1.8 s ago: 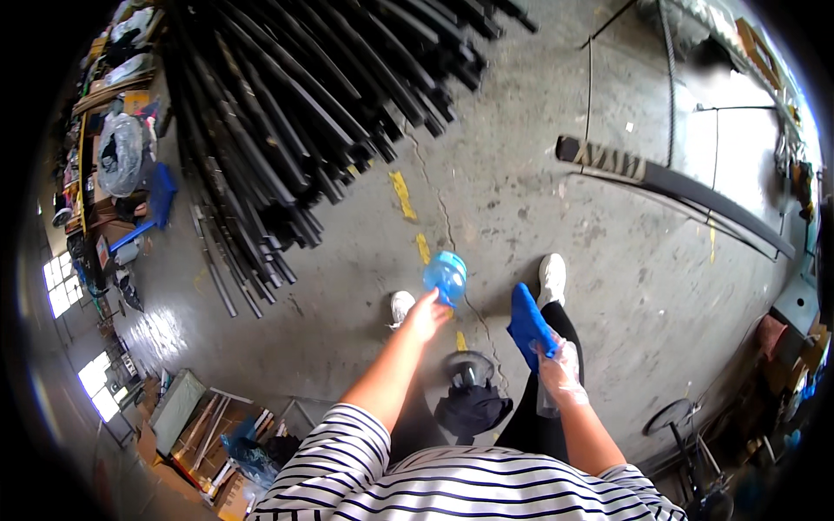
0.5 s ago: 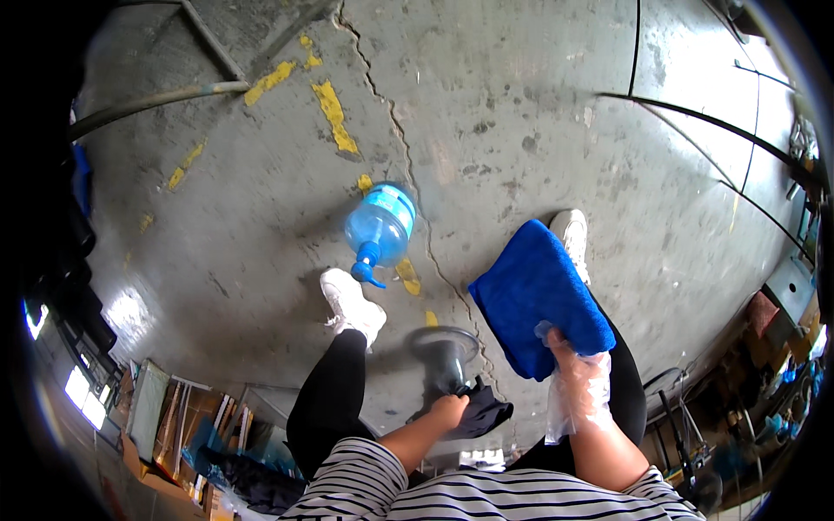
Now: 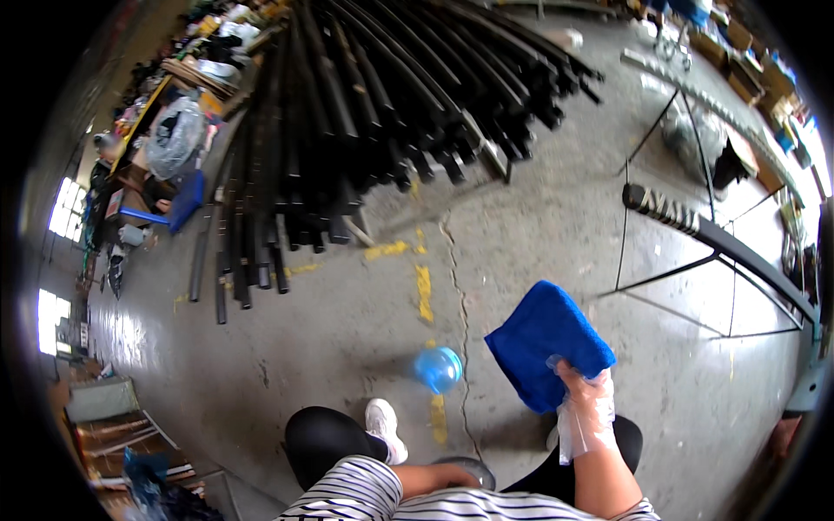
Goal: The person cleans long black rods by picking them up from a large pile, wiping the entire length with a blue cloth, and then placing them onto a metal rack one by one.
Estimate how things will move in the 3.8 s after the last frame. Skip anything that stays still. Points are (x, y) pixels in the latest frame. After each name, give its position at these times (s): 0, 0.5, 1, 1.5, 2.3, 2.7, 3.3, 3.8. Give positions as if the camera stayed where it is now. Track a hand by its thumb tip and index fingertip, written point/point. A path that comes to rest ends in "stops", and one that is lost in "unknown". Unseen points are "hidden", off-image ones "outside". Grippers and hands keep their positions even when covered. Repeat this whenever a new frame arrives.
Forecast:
blue cloth: (545, 343) (532, 348) (506, 393) (510, 347) (480, 330) (481, 330) (479, 336) (474, 340)
left hand: (474, 499)/(479, 495) (445, 408)/(443, 400) (428, 386)/(422, 377) (382, 318)/(375, 306) (318, 198)/(306, 198) (307, 193)/(295, 196) (308, 209)/(298, 213) (365, 307)/(354, 297)
right hand: (561, 360)/(567, 342) (547, 350)/(545, 343) (511, 383)/(512, 387) (529, 345)/(525, 336) (499, 342)/(504, 326) (514, 360)/(501, 336) (506, 352)/(506, 330) (488, 341)/(486, 333)

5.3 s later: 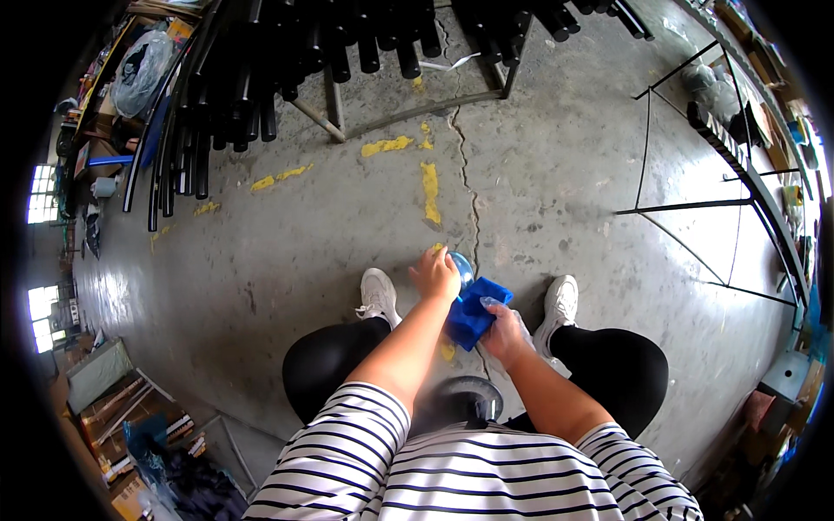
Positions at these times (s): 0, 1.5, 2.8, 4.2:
right hand: (487, 309)/(480, 300) (481, 322)/(470, 315) (477, 317)/(466, 311) (476, 311)/(463, 307)

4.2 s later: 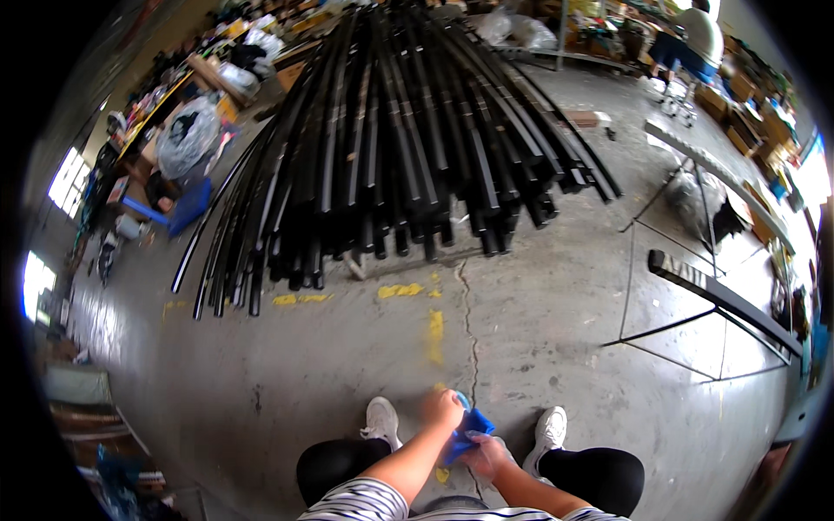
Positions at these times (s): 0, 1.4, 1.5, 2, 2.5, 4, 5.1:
blue cloth: (468, 434) (680, 371) (670, 374) (614, 392) (599, 369) (554, 404) (612, 394)
metal rack with padded bar: (717, 267) (717, 267) (717, 267) (717, 267) (716, 288) (735, 338) (735, 338)
long black rod: hidden hidden hidden hidden hidden (499, 59) (398, 65)
left hand: (454, 398)/(453, 396) (450, 367)/(443, 364) (449, 360)/(441, 356) (718, 319)/(712, 315) (716, 312)/(717, 301) (548, 147)/(520, 116) (342, 456)/(333, 469)
right hand: (470, 439)/(459, 435) (716, 382)/(702, 353) (704, 370)/(695, 346) (655, 363)/(626, 350) (613, 374)/(582, 367) (580, 369)/(556, 384) (652, 373)/(635, 360)

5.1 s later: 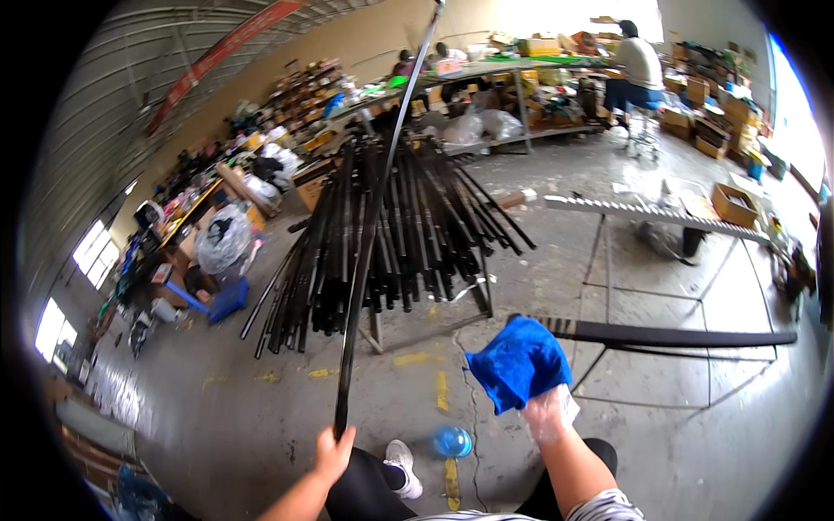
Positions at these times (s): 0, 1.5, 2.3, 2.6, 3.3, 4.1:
blue cloth: (519, 363) (681, 244) (533, 326) (420, 404) (411, 469) (436, 465)
long black rod: (375, 208) (497, 471) (494, 433) (485, 361) (300, 346) (340, 345)
left hand: (357, 427)/(350, 440) (284, 491)/(274, 504) (319, 464)/(358, 451) (352, 439)/(403, 420) (392, 454)/(405, 435) (411, 400)/(422, 419)
right hand: (548, 346)/(529, 339) (706, 214)/(693, 212) (574, 279)/(557, 278) (442, 388)/(449, 382) (396, 475)/(392, 463) (420, 478)/(428, 462)

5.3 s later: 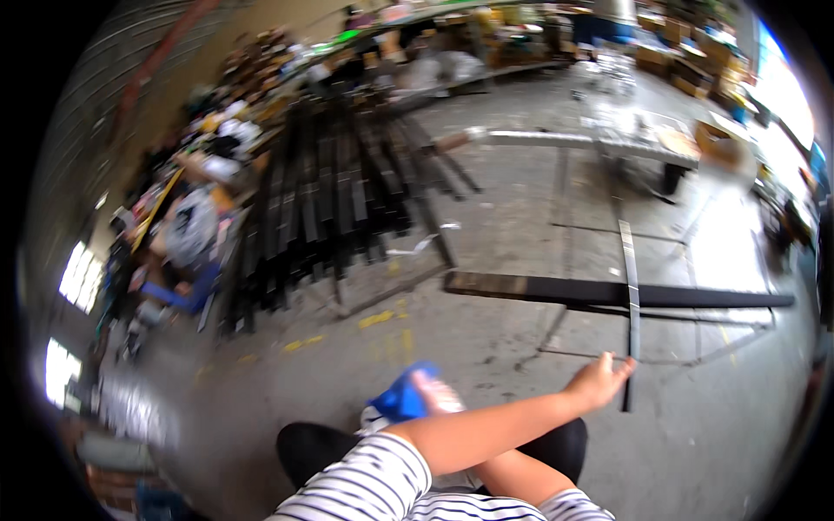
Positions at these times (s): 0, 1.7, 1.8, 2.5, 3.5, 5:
blue cloth: (403, 393) (545, 194) (581, 193) (566, 209) (341, 437) (386, 464)
long black rod: hidden (471, 323) (448, 387) (418, 419) (372, 277) (272, 235)
left hand: (631, 365)/(609, 353) (317, 499)/(311, 499) (313, 501)/(306, 501) (313, 505)/(295, 510) (373, 487)/(377, 472) (357, 411)/(366, 396)
right hand: (416, 389)/(416, 382) (605, 218)/(524, 189) (675, 175)/(586, 130) (610, 149)/(580, 149) (341, 416)/(353, 410) (369, 478)/(372, 472)

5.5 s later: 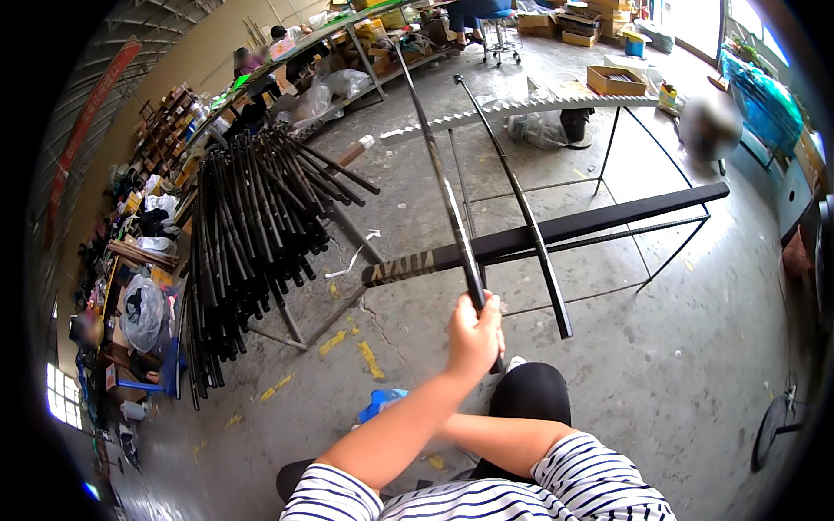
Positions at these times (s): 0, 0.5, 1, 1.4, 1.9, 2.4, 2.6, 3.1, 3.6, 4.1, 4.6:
blue cloth: (379, 408) (364, 410) (357, 415) (363, 415) (384, 409) (382, 405) (382, 406) (385, 401) (384, 400) (388, 394) (338, 313)
long black rod: (521, 202) (521, 202) (525, 203) (521, 208) (516, 184) stops
long black rod: (446, 195) (511, 214) (512, 213) (516, 214) (504, 188) stops
long black rod: hidden hidden hidden hidden hidden (249, 215) (243, 218) (221, 203) (270, 197) (257, 218) (379, 297)
left hand: (496, 298)/(490, 300) (549, 282)/(544, 287) (567, 311)/(574, 315) (563, 321)/(561, 323) (281, 260)/(261, 251) (268, 233)/(266, 244) (263, 241)/(263, 253) (252, 257)/(243, 263) (282, 249)/(276, 262) (298, 366)/(293, 370) (349, 512)/(341, 519)
right hand: (379, 417)/(376, 420) (382, 414)/(377, 423) (374, 415)/(371, 420) (374, 418)/(370, 424) (373, 420)/(386, 417) (370, 414)/(377, 412) (368, 414)/(376, 414) (369, 409)/(384, 405) (368, 405)/(381, 401) (374, 389)/(385, 387) (387, 276)/(340, 274)

